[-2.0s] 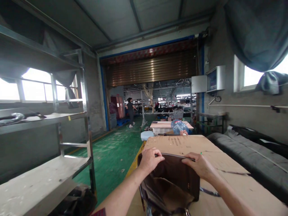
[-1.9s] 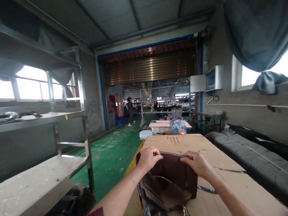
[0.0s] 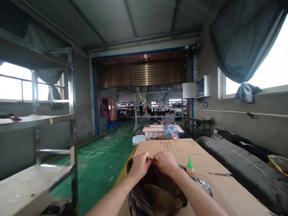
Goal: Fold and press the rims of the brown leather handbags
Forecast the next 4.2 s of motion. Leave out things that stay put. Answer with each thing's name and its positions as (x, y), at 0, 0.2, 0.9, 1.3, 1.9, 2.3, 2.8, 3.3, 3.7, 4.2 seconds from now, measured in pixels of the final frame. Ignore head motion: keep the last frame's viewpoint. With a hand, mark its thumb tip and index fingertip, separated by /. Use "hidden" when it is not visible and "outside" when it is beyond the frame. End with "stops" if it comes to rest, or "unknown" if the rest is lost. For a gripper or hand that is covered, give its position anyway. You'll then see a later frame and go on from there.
brown leather handbag: (157, 188) (156, 188) (161, 196) (161, 196) (161, 191) (160, 192) (160, 194) (162, 197) stops
left hand: (151, 160)/(150, 162) (148, 164)/(147, 159) (140, 173)/(148, 158) (142, 168)/(148, 161) (147, 165)/(150, 164) (148, 166)/(150, 166) (149, 168)/(149, 169) (152, 165)/(151, 167) (151, 164)/(149, 166) (151, 162)/(150, 164)
right hand: (156, 162)/(157, 164) (156, 163)/(156, 165) (163, 165)/(164, 168) (163, 165)/(166, 169) (162, 166)/(165, 169) (162, 166)/(164, 169) (162, 166)/(164, 168) (162, 166)/(165, 170) (161, 166)/(165, 170) (159, 161)/(159, 164)

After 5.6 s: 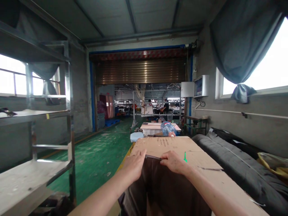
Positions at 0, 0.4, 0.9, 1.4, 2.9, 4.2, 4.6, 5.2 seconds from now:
brown leather handbag: (163, 188) (164, 194) (162, 196) (162, 195) (164, 196) (159, 191) (163, 194) (163, 196)
left hand: (137, 168)/(147, 151) (139, 167)/(149, 153) (149, 160)/(153, 161) (152, 162)/(153, 162) (150, 159)/(150, 160) (146, 159)/(148, 154) (142, 156)/(146, 158) (146, 158)/(146, 160)
right hand: (163, 163)/(164, 168) (163, 163)/(165, 167) (161, 164)/(161, 167) (161, 163)/(162, 167) (158, 161)/(158, 163) (154, 160)/(155, 161) (156, 159)/(157, 160) (156, 160)/(157, 161)

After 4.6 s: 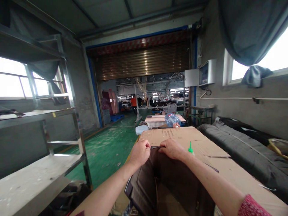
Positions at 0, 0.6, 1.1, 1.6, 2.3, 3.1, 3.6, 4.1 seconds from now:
brown leather handbag: (168, 182) (168, 184) (168, 184) (163, 183) (161, 187) (166, 187) (164, 186) (162, 180)
left hand: (146, 148)/(149, 149) (150, 150)/(150, 152) (149, 148)/(149, 151) (146, 148)/(147, 151) (145, 156)/(147, 153) (148, 151)/(150, 152) (148, 149)/(149, 153) (150, 147)/(150, 152)
right hand: (160, 150)/(161, 151) (160, 151)/(161, 152) (158, 150)/(161, 152) (153, 149)/(155, 150) (150, 151)/(150, 152) (153, 149)/(154, 150) stops

